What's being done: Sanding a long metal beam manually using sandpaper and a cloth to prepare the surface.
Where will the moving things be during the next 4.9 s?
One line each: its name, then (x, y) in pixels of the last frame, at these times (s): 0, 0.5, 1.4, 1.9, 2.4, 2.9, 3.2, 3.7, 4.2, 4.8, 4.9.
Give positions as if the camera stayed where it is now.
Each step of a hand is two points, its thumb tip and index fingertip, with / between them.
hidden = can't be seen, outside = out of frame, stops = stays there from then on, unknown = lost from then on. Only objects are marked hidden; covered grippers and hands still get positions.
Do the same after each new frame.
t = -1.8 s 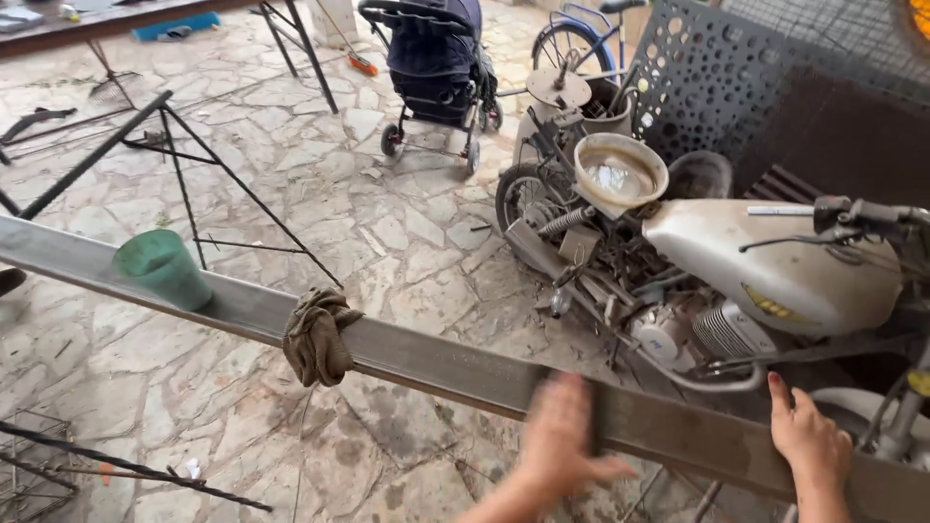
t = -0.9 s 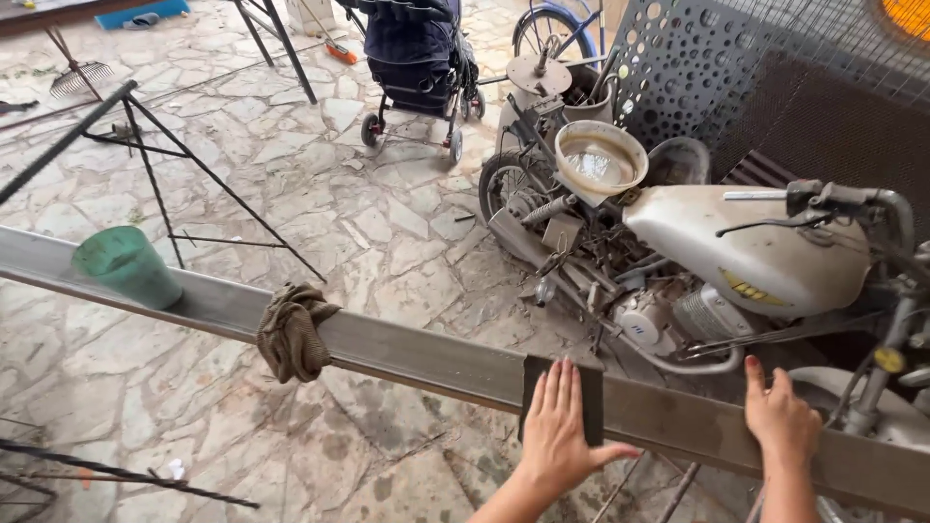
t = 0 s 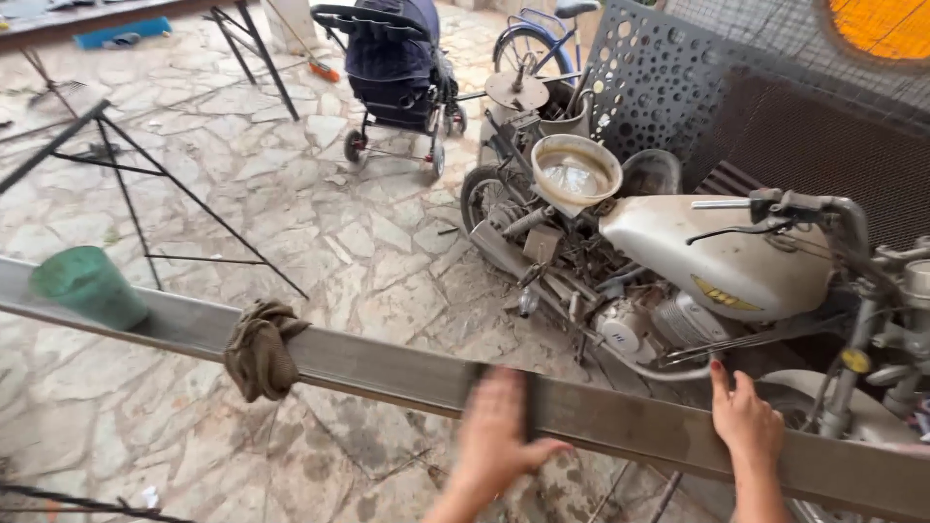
dark sandpaper sheet: (500, 404) (449, 415) (404, 398) (398, 383) (420, 372) (514, 393) (373, 392) (420, 373) (550, 418) (468, 394) (457, 383)
left hand: (556, 432)/(498, 367) (504, 455)/(456, 383) (489, 430)/(432, 371) (492, 401)/(424, 348) (511, 381)/(445, 343) (592, 435)/(529, 369) (471, 395)/(403, 353) (501, 420)/(453, 361) (601, 480)/(560, 385) (531, 433)/(484, 358) (542, 425)/(487, 353)

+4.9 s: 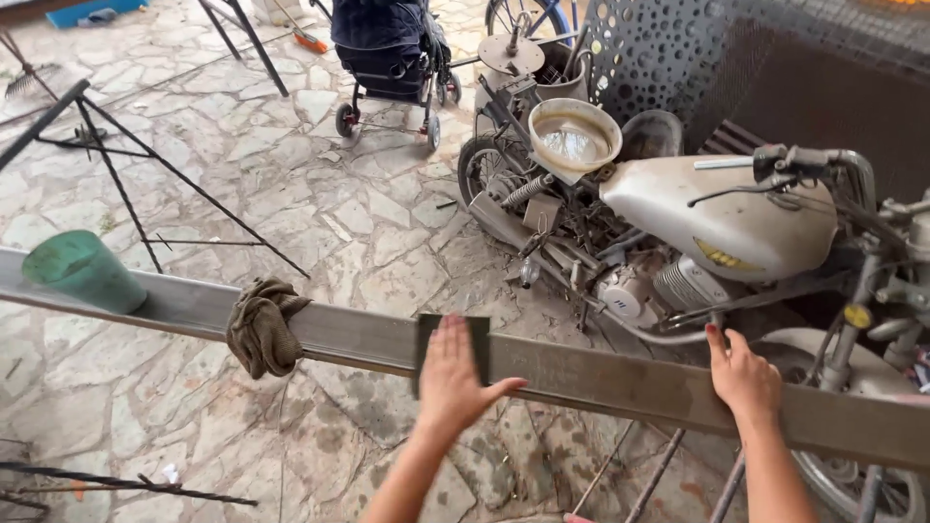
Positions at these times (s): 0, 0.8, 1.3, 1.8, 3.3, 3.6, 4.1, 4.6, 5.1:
dark sandpaper sheet: (452, 353) (489, 361) (437, 353) (404, 362) (351, 352) (382, 343) (325, 334) (407, 354) (350, 376)
left hand: (538, 389)/(481, 322) (571, 395)/(509, 332) (306, 282)/(256, 264) (299, 276)/(290, 292) (296, 271)/(292, 289) (296, 272)/(292, 291) (292, 270)/(284, 297) stops
right hand: (709, 329)/(725, 335) (687, 342)/(694, 327) (386, 369)/(432, 314) (355, 374)/(405, 317) (299, 395)/(343, 319) (321, 396)/(369, 320) (267, 364)/(329, 297) (348, 384)/(409, 320) (297, 422)/(350, 336)

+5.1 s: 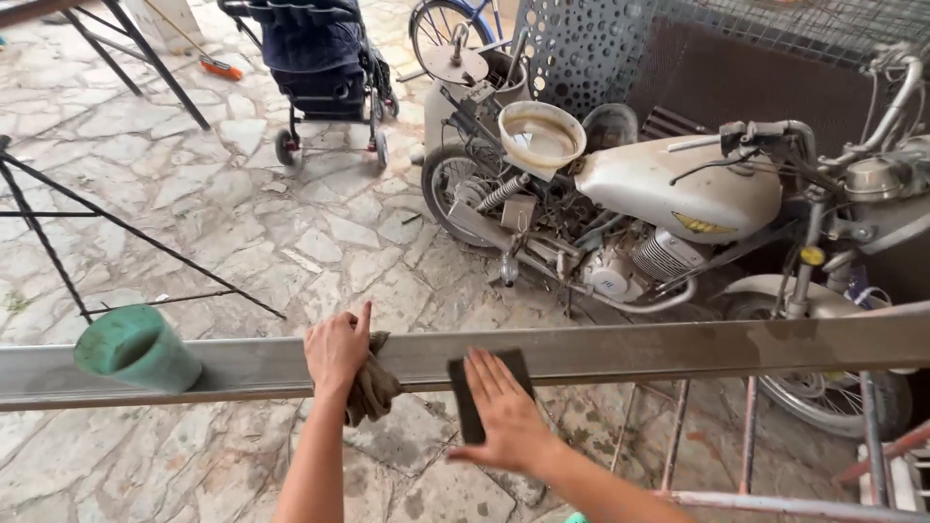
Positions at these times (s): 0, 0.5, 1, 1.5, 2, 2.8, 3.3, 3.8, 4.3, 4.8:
dark sandpaper sheet: (490, 392) (497, 387) (526, 389) (554, 345) (636, 353) (574, 353) (517, 352) (477, 354) (482, 335) (485, 357)
left hand: (369, 301)/(360, 329) (367, 300)/(357, 327) (363, 304)/(357, 334) (366, 302)/(358, 325) (383, 311)/(360, 326) (395, 321)/(354, 330) (385, 317)/(355, 335) (377, 312)/(357, 326) (370, 312)/(357, 329) (366, 311)/(355, 334)
right hand: (453, 450)/(475, 354) (447, 442)/(481, 355) (477, 431)/(516, 352) (498, 379)/(541, 324) (575, 349)/(640, 322) (514, 385)/(551, 321) (471, 408)/(484, 327) (461, 428)/(443, 345) (447, 402)/(442, 326) (455, 411)/(444, 338)

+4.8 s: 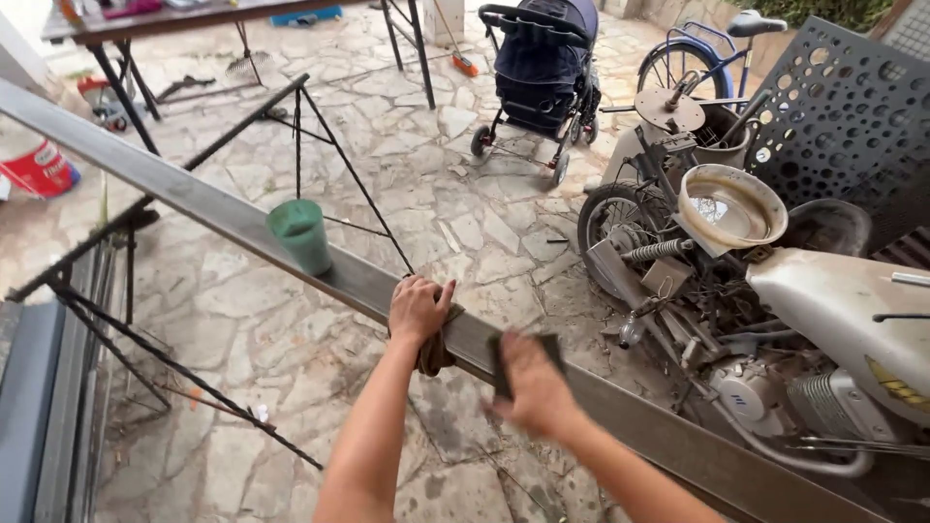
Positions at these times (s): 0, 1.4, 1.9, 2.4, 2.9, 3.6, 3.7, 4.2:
dark sandpaper sheet: (526, 366) (475, 359) (500, 354) (529, 345) (500, 361) (522, 332) (489, 350) (528, 379)
right hand: (475, 393)/(501, 333) (434, 380)/(464, 322) (457, 374)/(490, 321) (478, 362)/(515, 325) (455, 390)/(490, 342) (470, 357)/(514, 314) (441, 383)/(480, 325) (472, 394)/(524, 344)

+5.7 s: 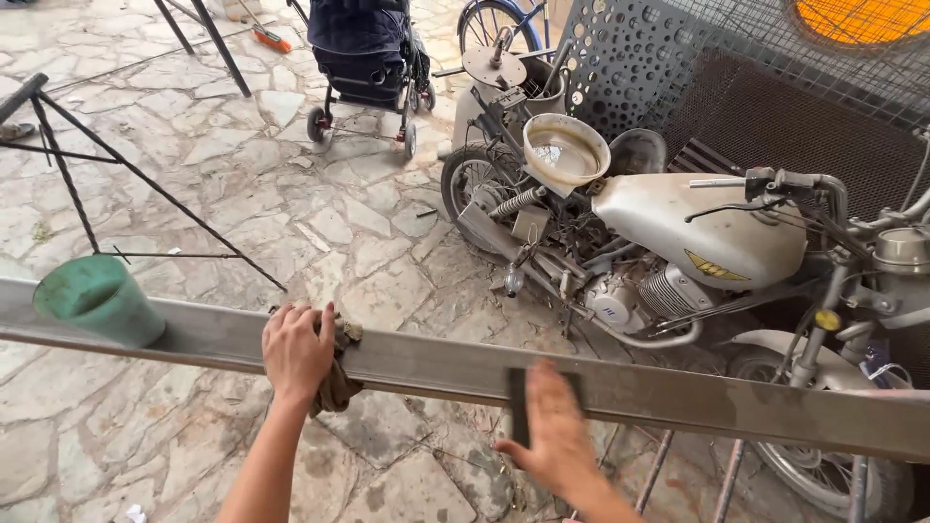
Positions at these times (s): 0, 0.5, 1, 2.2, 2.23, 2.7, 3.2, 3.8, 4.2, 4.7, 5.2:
dark sandpaper sheet: (545, 405) (605, 390) (615, 372) (583, 361) (565, 362) (534, 363) (565, 389) (556, 386) (571, 376) (557, 349) (520, 371)
crumpled olive-brown cloth: (333, 370) (333, 370) (335, 368) (333, 368) (333, 369) (335, 368) (332, 372) (338, 370) (335, 367) (324, 362) (395, 375)
left hand: (329, 308)/(321, 317) (330, 308)/(323, 317) (333, 308)/(322, 317) (333, 308)/(320, 317) (333, 308)/(320, 319) (332, 309)/(321, 315) (331, 311)/(321, 315) (334, 305)/(322, 318) (332, 308)/(321, 316) (322, 328)/(297, 299) (402, 335)/(397, 327)
right hand: (505, 431)/(540, 361) (550, 409)/(586, 353) (547, 382)/(597, 334) (517, 385)/(568, 335) (504, 382)/(555, 332) (478, 394)/(537, 328) (525, 430)/(553, 350) (497, 419)/(535, 348) (506, 389)/(556, 331) (491, 360)/(543, 314) (468, 400)/(510, 336)

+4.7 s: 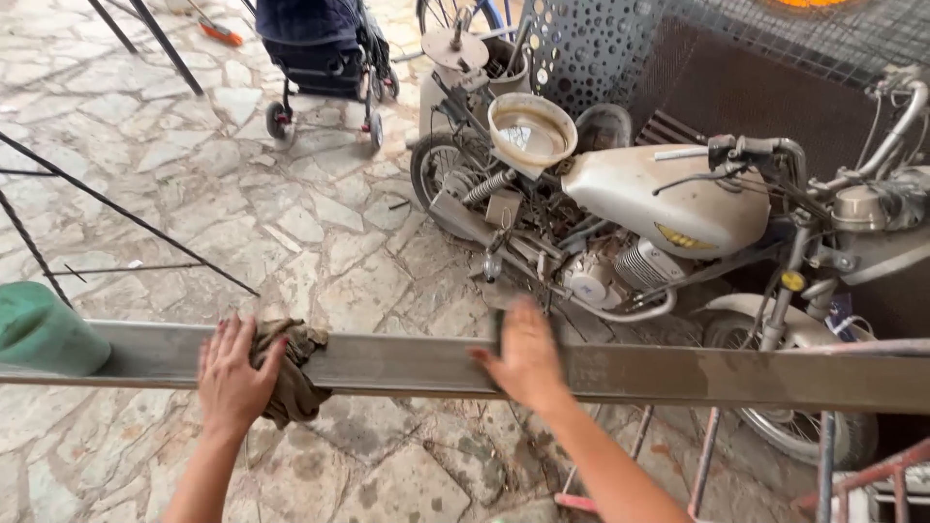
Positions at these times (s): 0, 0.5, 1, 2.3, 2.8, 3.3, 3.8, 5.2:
dark sandpaper sheet: (525, 337) (490, 362) (552, 392) (602, 345) (552, 378) (576, 383) (546, 382) (603, 355)
crumpled olive-brown cloth: (288, 370) (364, 377) (444, 385) (461, 377) (465, 375) (458, 376) (467, 380) (458, 377)
left hand: (281, 336)/(253, 308) (368, 336)/(362, 328) (461, 339)/(442, 318) (473, 330)/(468, 324) (471, 332)/(467, 324) (472, 330)/(470, 330) (472, 328)/(467, 325) (465, 330)/(459, 324)
right hand: (459, 354)/(509, 302) (438, 397)/(477, 328) (494, 424)/(533, 349) (539, 347)/(586, 307) (508, 401)/(535, 337) (542, 418)/(546, 341) (493, 410)/(519, 335) (541, 381)/(577, 320)

